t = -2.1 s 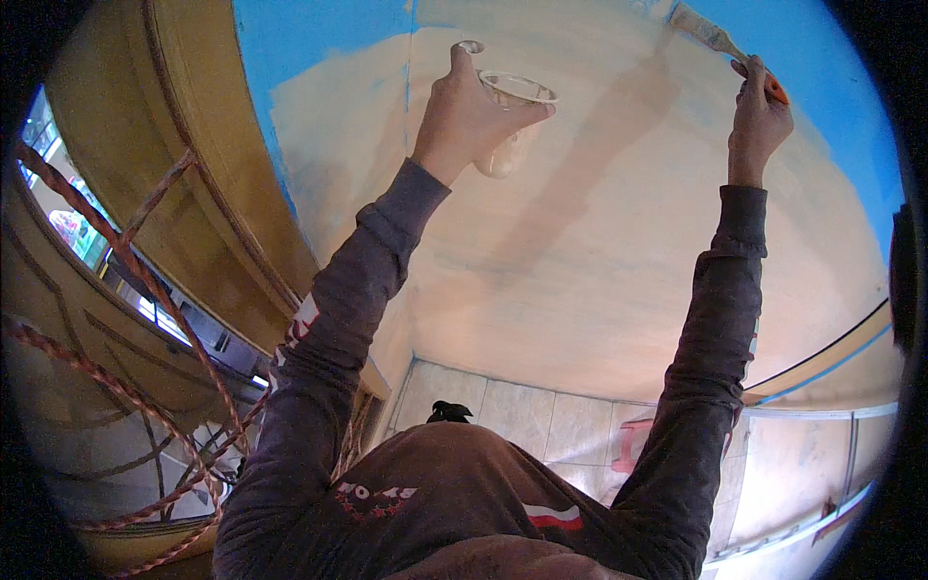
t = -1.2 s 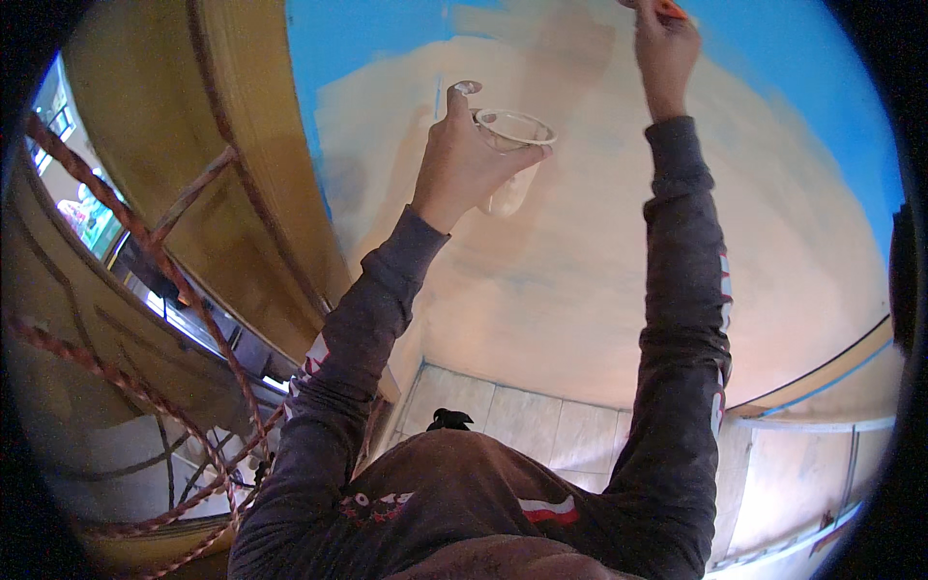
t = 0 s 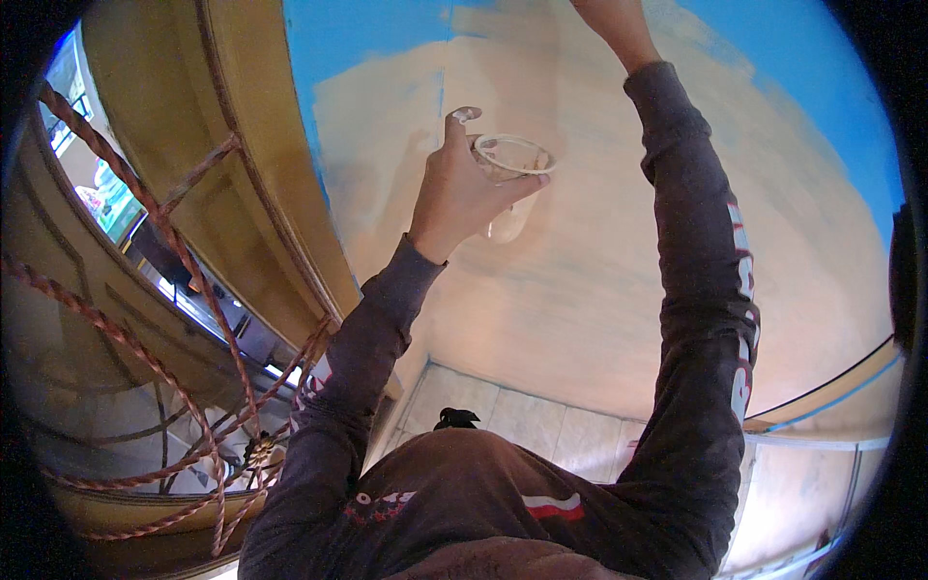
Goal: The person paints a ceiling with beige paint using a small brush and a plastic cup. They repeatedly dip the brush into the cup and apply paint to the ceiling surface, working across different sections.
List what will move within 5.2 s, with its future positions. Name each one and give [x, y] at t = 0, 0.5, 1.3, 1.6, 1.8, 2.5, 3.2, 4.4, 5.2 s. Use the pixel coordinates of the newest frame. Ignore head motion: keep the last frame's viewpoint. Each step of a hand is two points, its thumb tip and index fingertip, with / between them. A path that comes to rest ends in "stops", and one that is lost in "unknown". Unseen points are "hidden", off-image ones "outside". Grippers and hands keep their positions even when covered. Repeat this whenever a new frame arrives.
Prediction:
clear plastic paint cup: [509, 184] [525, 181] [585, 193] [543, 194] [512, 191] [581, 208] [575, 211] [541, 198] [542, 203]
paintbrush with orange handle: hidden hidden [811, 99] [814, 109] [816, 116] [821, 136] hidden hidden [845, 148]
left hand: [540, 180]/[477, 114] [554, 177]/[496, 109] [605, 199]/[556, 118] [568, 198]/[513, 122] [535, 192]/[479, 122] [605, 212]/[563, 128] [596, 211]/[559, 129] [563, 200]/[513, 123] [560, 207]/[521, 129]
right hand: outside [690, 11]/[688, 5] [814, 108]/[805, 89] outside outside [808, 117]/[804, 112] [807, 121]/[807, 135] outside [839, 129]/[833, 126]

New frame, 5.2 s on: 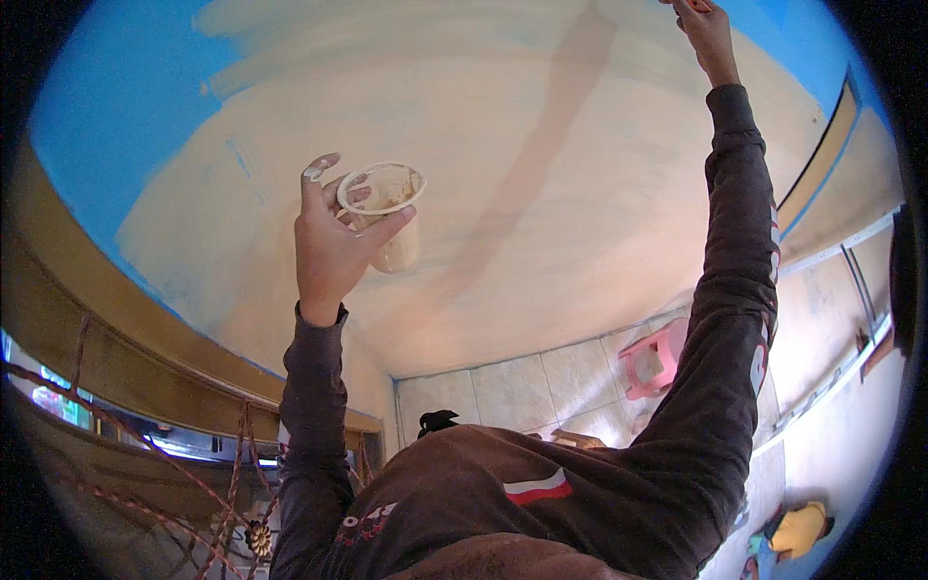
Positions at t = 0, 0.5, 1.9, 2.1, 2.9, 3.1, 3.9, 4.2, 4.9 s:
clear plastic paint cup: [387, 213] [392, 210] [384, 210] [379, 210] [378, 211] [392, 204] [403, 239] [413, 251] [431, 259]
paintbrush with orange handle: [684, 1] hidden hidden hidden [711, 12] outside [412, 193] [421, 210] [452, 205]
left hand: [404, 208]/[340, 157] [398, 209]/[338, 156] [392, 204]/[335, 150] [390, 204]/[333, 152] [403, 213]/[340, 156] [415, 212]/[342, 151] [433, 272]/[360, 192] [444, 287]/[369, 204] [460, 293]/[388, 210]
right hand: outside outside/[667, 4] outside outside [720, 13]/[712, 4] outside [403, 183]/[413, 181] [412, 210]/[419, 203] [451, 189]/[450, 194]

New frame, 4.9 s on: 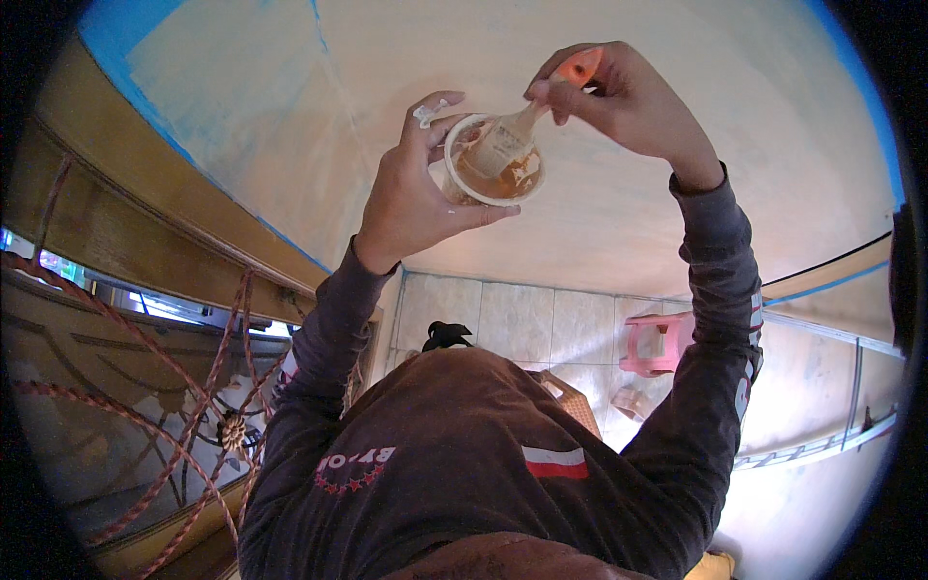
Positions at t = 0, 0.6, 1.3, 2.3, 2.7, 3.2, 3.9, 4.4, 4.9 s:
clear plastic paint cup: [490, 162] [482, 124] outside outside outside [519, 5] [530, 13] [524, 14] [524, 8]
paintbrush with orange handle: [532, 112] [584, 83] outside hidden hidden hidden [844, 74] [803, 21] [862, 113]
left hand: [510, 209]/[456, 96] [515, 131]/[445, 41] outside outside outside outside outside stops
right hand: [537, 93]/[533, 99] [630, 55]/[612, 65] unknown

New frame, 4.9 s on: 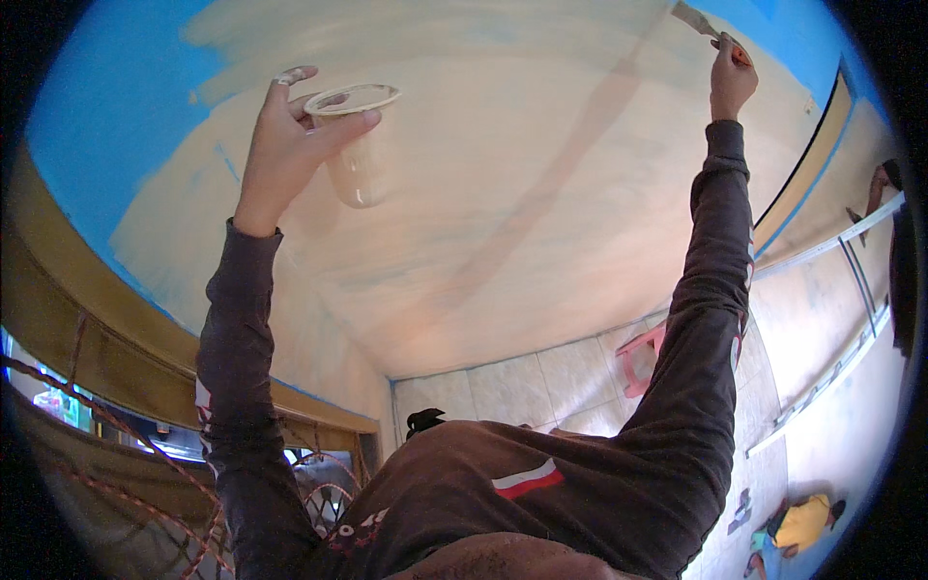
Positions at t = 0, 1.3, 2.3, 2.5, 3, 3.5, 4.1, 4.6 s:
clear plastic paint cup: [355, 144] [336, 147] [331, 151] [331, 155] [319, 167] [337, 159] [359, 150] [353, 149]
paintbrush with orange handle: [715, 35] [669, 4] hidden hidden hidden [660, 2] [735, 29] [666, 34]
left hand: [367, 115]/[319, 72] [350, 118]/[297, 82] [333, 123]/[294, 85] [335, 133]/[297, 90] [326, 143]/[280, 103] [344, 142]/[305, 91] [365, 137]/[326, 82] [355, 139]/[318, 83]
right hand: [720, 34]/[716, 31] outside outside outside outside [679, 11]/[669, 11] [732, 26]/[732, 27] outside

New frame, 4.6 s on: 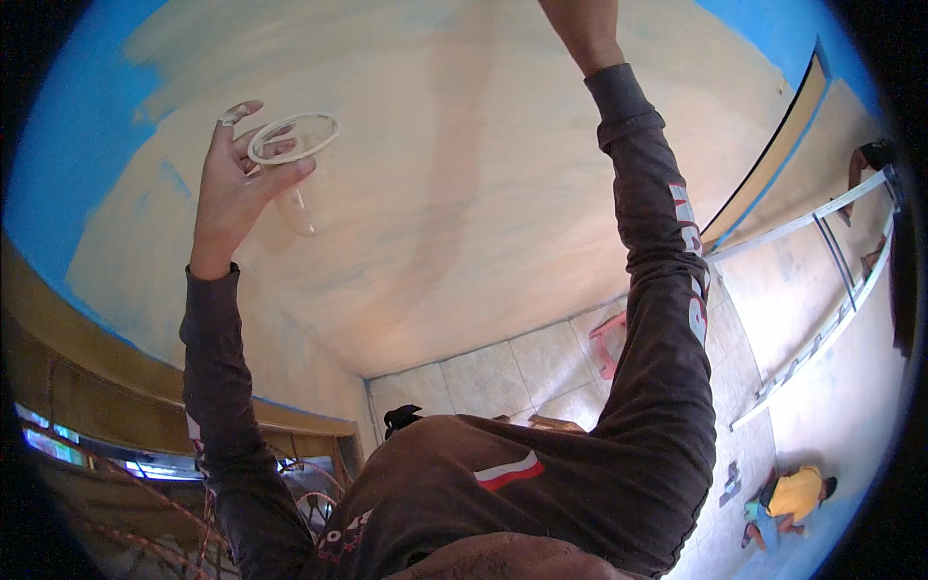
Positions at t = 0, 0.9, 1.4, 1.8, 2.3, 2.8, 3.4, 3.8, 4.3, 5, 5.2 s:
clear plastic paint cup: [302, 171] [312, 225] [325, 248] [330, 247] [338, 254] [344, 248] [334, 253] [309, 224] [301, 229] [257, 208] [258, 215]
paintbrush with orange handle: [625, 26] [311, 179] [319, 222] [339, 205] [375, 185] [399, 189] [406, 187] [385, 153] [366, 161] [260, 58] [249, 36]
left hand: [302, 162]/[264, 105] [338, 251]/[274, 183] [353, 281]/[287, 205] [354, 279]/[292, 202] [356, 276]/[300, 205] [361, 261]/[303, 199] [349, 257]/[295, 205] [318, 216]/[264, 179] [313, 223]/[259, 188] [266, 189]/[210, 173] [267, 199]/[211, 183]
right hand: outside [303, 163]/[309, 162] [309, 223]/[316, 217] [329, 188]/[336, 188] [388, 144]/[387, 159] [419, 154]/[414, 167] [430, 153]/[419, 167] [412, 133]/[400, 143] [393, 142]/[385, 151] [277, 42]/[268, 54] [232, 26]/[228, 40]

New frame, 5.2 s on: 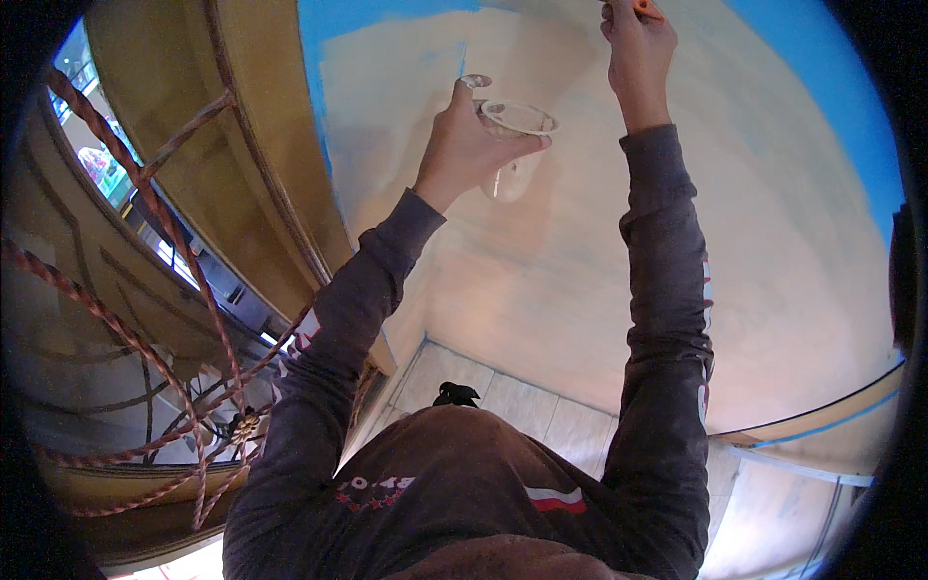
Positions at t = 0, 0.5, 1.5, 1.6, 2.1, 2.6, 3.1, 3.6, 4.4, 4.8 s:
clear plastic paint cup: [513, 148] [514, 152] [522, 165] [522, 165] [521, 163] [522, 162] [524, 164] [529, 172] stops
paintbrush with orange handle: [621, 3] outside outside outside outside outside hidden hidden hidden hidden
left hand: [536, 142]/[484, 84] [533, 148]/[483, 89] [544, 166]/[496, 108] [543, 164]/[496, 107] [543, 162]/[495, 105] [544, 163]/[496, 107] [549, 164]/[501, 107] [554, 175]/[508, 113] [549, 174]/[507, 109] [545, 171]/[506, 109]

